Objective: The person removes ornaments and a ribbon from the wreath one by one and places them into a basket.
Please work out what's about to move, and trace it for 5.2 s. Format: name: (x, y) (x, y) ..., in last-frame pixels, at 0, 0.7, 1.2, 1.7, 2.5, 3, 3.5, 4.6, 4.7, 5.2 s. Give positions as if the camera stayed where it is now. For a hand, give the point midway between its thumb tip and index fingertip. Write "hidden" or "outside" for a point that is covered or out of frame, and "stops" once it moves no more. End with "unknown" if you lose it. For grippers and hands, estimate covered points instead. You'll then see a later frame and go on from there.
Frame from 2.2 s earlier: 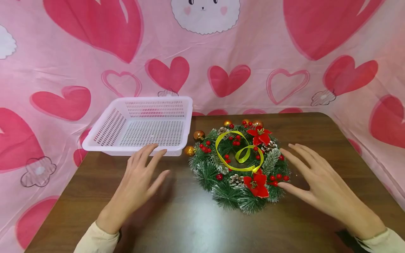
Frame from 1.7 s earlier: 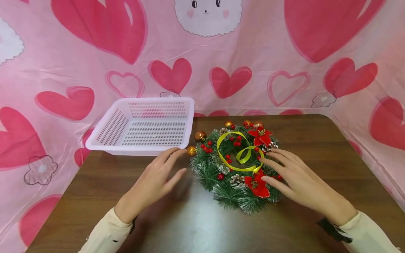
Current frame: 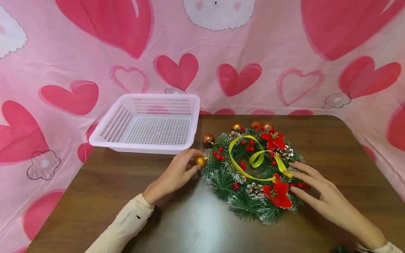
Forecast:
glittery gold ball ornament: (200, 162) (202, 161) (202, 159) (202, 156) (197, 150) (185, 142) (173, 134) (157, 129) (156, 129) (139, 121)
left hand: (202, 162) (204, 163) (204, 161) (203, 158) (196, 151) (185, 142) (172, 134) (155, 128) stops

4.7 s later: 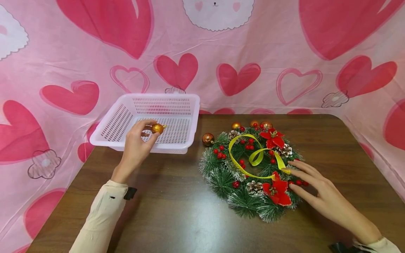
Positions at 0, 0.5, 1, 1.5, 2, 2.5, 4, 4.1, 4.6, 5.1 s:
glittery gold ball ornament: (157, 129) (138, 120) stops
left hand: (155, 128) (156, 129) (159, 128) (175, 129) (198, 133) (209, 140) (205, 145) (205, 146) (205, 143) (206, 142)

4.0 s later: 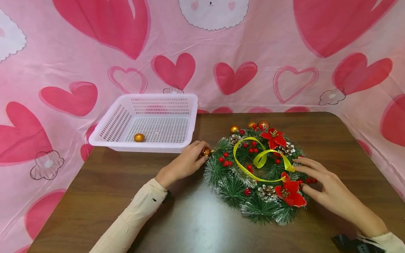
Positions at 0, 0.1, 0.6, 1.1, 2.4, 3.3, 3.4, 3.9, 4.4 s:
shiny copper ball ornament: (205, 152) (205, 152) (207, 151) (207, 150) (205, 144) (191, 131) (188, 130) (179, 125) (174, 124)
left hand: (209, 153) (209, 154) (209, 152) (210, 151) (208, 144) (192, 131) (190, 130) (180, 125) (174, 123)

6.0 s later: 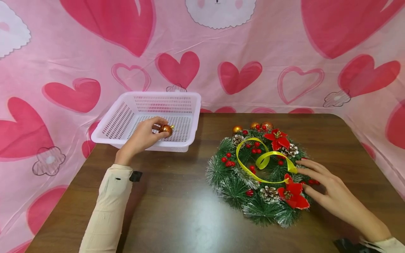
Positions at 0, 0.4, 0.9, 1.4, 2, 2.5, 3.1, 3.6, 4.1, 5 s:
green Christmas wreath with decorations and yellow ribbon: (259, 177) (259, 177) (259, 177) (259, 177) (259, 177) (259, 176) (257, 183) (257, 190) (255, 190) (252, 187)
shiny copper ball ornament: (166, 131) (166, 133) (178, 141) stops
satin gold ball ornament: (237, 131) (237, 131) (237, 131) (237, 131) (237, 131) (237, 131) (230, 137) (222, 146) (217, 148) (209, 150)
left hand: (167, 130) (168, 132) (167, 131) (169, 125) (185, 128) (199, 133) (216, 143) (220, 146) (219, 146) (213, 152)
right hand: (300, 181) (300, 182) (300, 181) (300, 182) (299, 178) (299, 178) (299, 182) (297, 186) (293, 182) (284, 173)

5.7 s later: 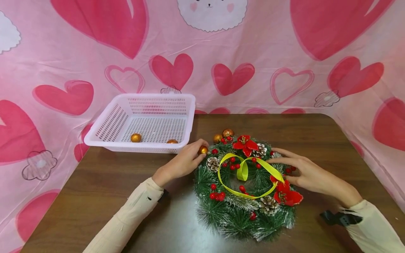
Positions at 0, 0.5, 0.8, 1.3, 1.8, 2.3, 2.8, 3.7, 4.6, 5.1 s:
satin gold ball ornament: (203, 150) (204, 150) (203, 149) (202, 148) (201, 145) (199, 142) (197, 137) (174, 122) (164, 119) (155, 125)
left hand: (207, 151) (207, 151) (208, 150) (207, 149) (206, 146) (205, 143) (201, 138) (177, 122) (165, 119) (157, 125)

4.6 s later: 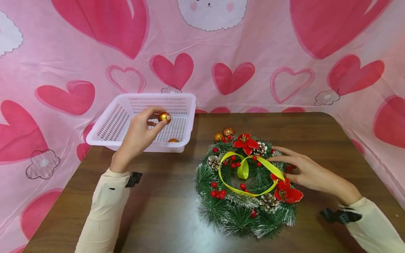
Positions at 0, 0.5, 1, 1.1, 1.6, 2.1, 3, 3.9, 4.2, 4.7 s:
satin gold ball ornament: (165, 118) (156, 124) (154, 134) (154, 135) (163, 142) stops
left hand: (166, 118) (158, 124) (155, 132) (155, 133) (154, 133) (163, 127) (190, 128) (219, 132) stops

